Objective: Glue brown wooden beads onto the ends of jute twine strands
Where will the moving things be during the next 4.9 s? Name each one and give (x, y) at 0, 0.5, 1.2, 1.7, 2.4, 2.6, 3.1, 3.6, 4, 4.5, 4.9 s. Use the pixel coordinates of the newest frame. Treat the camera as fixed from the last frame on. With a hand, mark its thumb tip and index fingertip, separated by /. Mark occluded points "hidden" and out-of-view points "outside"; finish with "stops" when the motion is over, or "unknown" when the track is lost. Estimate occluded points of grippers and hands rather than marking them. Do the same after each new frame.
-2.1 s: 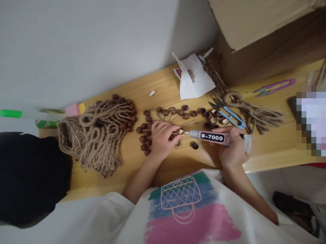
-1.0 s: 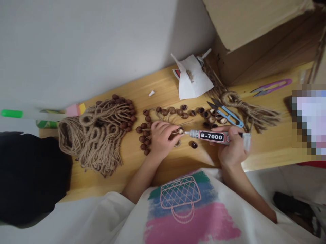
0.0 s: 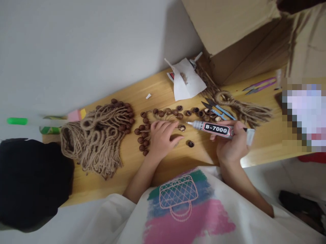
B-7000 glue tube: (220, 129) (228, 130) (235, 135) (239, 152) (238, 152) (240, 154) (243, 154) (244, 155) (244, 159) stops
dark hollow wooden bead half: (190, 144) (191, 144) (178, 140) (183, 144) (186, 147) (187, 147) (188, 148) stops
left hand: (184, 136)/(179, 124) (192, 150)/(190, 141) (182, 146)/(179, 137) (187, 150)/(188, 140) (191, 153)/(192, 141) (191, 153)/(194, 141) (194, 155)/(194, 143) (195, 155)/(195, 145) stops
right hand: (235, 123)/(221, 125) (247, 124)/(229, 126) (261, 126)/(234, 129) (269, 137)/(238, 141) (268, 141)/(237, 142) (270, 142)/(238, 144) (272, 145)/(241, 145) (272, 146)/(243, 146) stops

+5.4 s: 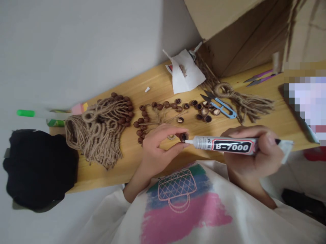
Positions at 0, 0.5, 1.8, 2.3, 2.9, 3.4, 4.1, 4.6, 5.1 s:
B-7000 glue tube: (236, 146) (237, 145) (241, 145) (243, 145) (244, 146) (247, 149) (248, 147) (249, 149) (251, 150)
dark hollow wooden bead half: (183, 137) (184, 137) (186, 136) (186, 136) (186, 136) (186, 140) (186, 143) stops
left hand: (189, 145)/(190, 132) (189, 144)/(191, 131) (191, 143)/(192, 131) (192, 143)/(192, 131) (191, 144)/(192, 130) (194, 148)/(190, 136) (196, 150)/(190, 138) stops
right hand: (264, 133)/(235, 136) (263, 134)/(235, 136) (266, 133)/(239, 136) (269, 133)/(242, 136) (269, 135)/(243, 136) (277, 137)/(248, 139) (277, 135)/(249, 138) (276, 135)/(249, 139) (281, 137)/(253, 141)

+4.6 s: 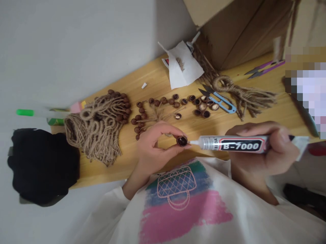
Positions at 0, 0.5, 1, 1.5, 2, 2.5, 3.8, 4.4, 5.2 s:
B-7000 glue tube: (246, 144) (247, 145) (248, 145) (249, 147) (251, 147) (252, 145) (255, 144) stops
dark hollow wooden bead half: (182, 141) (183, 141) (184, 141) (184, 140) (185, 140) (186, 140) (188, 140) stops
left hand: (190, 148)/(185, 136) (190, 147)/(186, 136) (191, 148)/(185, 135) (190, 148)/(187, 136) (191, 147)/(192, 135) (192, 146)/(194, 134) (194, 147)/(193, 134) (196, 148)/(195, 136) (196, 147)/(197, 137)
right hand: (274, 129)/(246, 134) (280, 131)/(250, 136) (280, 130)/(250, 134) (282, 131)/(248, 135) (280, 131)/(249, 135) (279, 130)/(252, 133) (290, 132)/(256, 135) (286, 129)/(256, 131) (286, 129)/(255, 133)

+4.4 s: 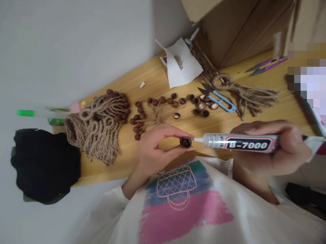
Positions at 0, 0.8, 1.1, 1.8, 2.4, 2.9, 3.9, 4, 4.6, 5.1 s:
B-7000 glue tube: (253, 143) (254, 145) (252, 125) (259, 110) (236, 89) hidden hidden hidden hidden hidden
dark hollow wooden bead half: (186, 142) (187, 143) (187, 134) (186, 128) stops
left hand: (193, 149)/(192, 137) (193, 148)/(194, 138) (192, 138)/(188, 132) (160, 124)/(159, 110) (146, 86)/(143, 84) unknown
right hand: (286, 129)/(255, 132) (286, 130)/(253, 134) (282, 109)/(250, 117) (284, 96)/(264, 102) unknown

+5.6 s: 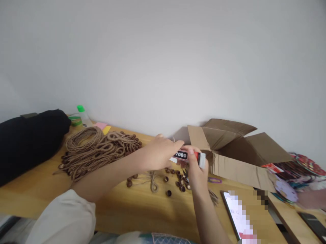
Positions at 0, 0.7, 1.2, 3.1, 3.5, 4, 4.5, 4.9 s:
B-7000 glue tube: (184, 156) (161, 146) (165, 145) stops
left hand: (173, 164)/(183, 151) (163, 145)/(157, 143) (151, 146)/(152, 140) unknown
right hand: (187, 147)/(180, 149) (190, 175)/(185, 176) (188, 180)/(182, 184) (188, 220)/(184, 216) (190, 218)/(185, 218) (187, 214)/(184, 214) (189, 215)/(185, 213) (189, 217)/(185, 215)

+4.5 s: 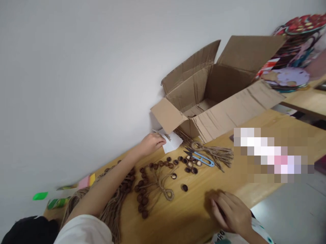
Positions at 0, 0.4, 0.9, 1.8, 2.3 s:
left hand: (165, 143)/(165, 146) (168, 134)/(167, 136) (164, 136)/(168, 135) (164, 135)/(166, 135) (153, 173)/(156, 174)
right hand: (215, 199)/(210, 198) (216, 200)/(212, 199) (217, 201)/(214, 203) (216, 201)/(213, 202) (214, 205)/(212, 204)

